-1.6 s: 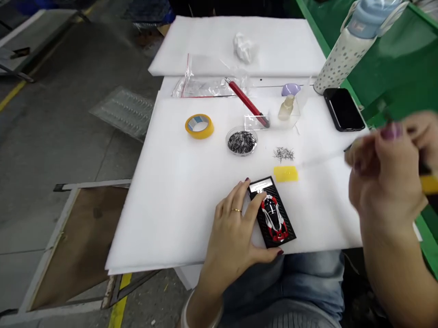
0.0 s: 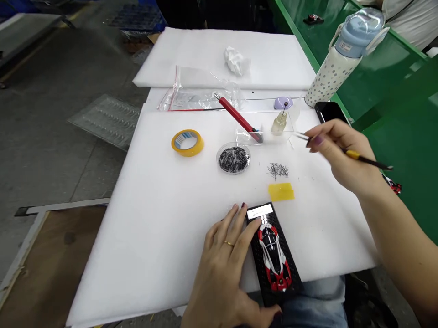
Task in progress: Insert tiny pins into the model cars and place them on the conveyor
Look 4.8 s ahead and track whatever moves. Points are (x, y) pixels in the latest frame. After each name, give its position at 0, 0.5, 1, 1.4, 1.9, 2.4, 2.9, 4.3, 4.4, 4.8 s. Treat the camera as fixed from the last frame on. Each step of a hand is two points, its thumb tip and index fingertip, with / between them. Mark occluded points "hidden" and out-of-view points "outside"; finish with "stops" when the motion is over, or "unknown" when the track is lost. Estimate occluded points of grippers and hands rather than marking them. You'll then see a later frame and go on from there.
black tweezers with yellow band: (346, 151) (314, 141) (317, 141) (338, 199) (336, 219) (334, 206) (332, 205) (339, 240) (336, 238) (333, 239)
red and white model car on black base: (273, 252) (274, 255) (273, 254) (271, 244) (277, 252) (272, 246) (272, 244) (280, 248) stops
tiny black pin: hidden hidden hidden (287, 193) (281, 211) (285, 194) (284, 192) (280, 227) (278, 228) (280, 233)
left hand: (277, 299)/(258, 221) (286, 312)/(258, 224) (285, 309)/(258, 224) (283, 286)/(262, 225) (297, 248)/(279, 207) (286, 301)/(265, 215) (267, 287)/(264, 216) (270, 258)/(251, 211) (284, 281)/(253, 214) (266, 253)/(253, 213)
right hand: (317, 131)/(308, 136) (287, 148)/(299, 153) (286, 146)/(301, 152) (311, 196)/(319, 201) (301, 216)/(311, 219) (299, 197)/(309, 202) (296, 194)/(308, 201) (311, 234)/(319, 241) (307, 232)/(315, 241) (307, 235)/(316, 243)

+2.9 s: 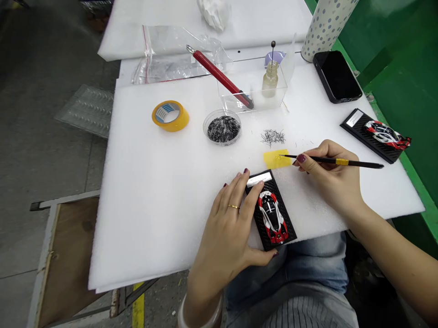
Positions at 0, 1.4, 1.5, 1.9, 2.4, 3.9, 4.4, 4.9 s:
black tweezers with yellow band: (332, 161) (338, 188) (335, 186) (331, 188) (329, 188) (319, 189) (317, 190) (317, 185)
tiny black pin: (279, 156) (274, 186) (272, 187) (274, 191) (274, 192) (270, 190) (270, 189) hidden
left hand: (270, 248)/(261, 183) (267, 219)/(244, 176) (281, 237)/(246, 178) (263, 214)/(247, 178) (262, 213)/(247, 179) (273, 239)/(245, 175) (274, 240)/(246, 176) (283, 246)/(246, 176)
right hand: (293, 156)/(306, 162) (307, 187)/(316, 194) (303, 185)/(312, 194) (303, 189)/(313, 195) (302, 189)/(313, 195) (297, 189)/(312, 194) (299, 189)/(312, 194) (306, 184)/(317, 182)

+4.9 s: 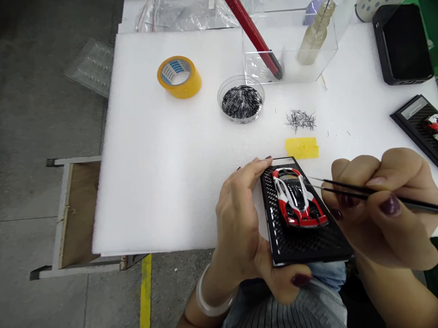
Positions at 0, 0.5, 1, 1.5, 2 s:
black tweezers with yellow band: (387, 196) (400, 188) (344, 251) (391, 268) outside
red and white model car on black base: (303, 209) (305, 208) (295, 205) (300, 215) outside
left hand: (313, 264)/(268, 165) (323, 285)/(270, 166) (305, 287)/(275, 194) (270, 252)/(240, 199) (254, 230)/(234, 200)
right hand: (367, 192)/(382, 191) (410, 182)/(393, 181) (290, 231)/(323, 241) (328, 233)/(366, 244) outside

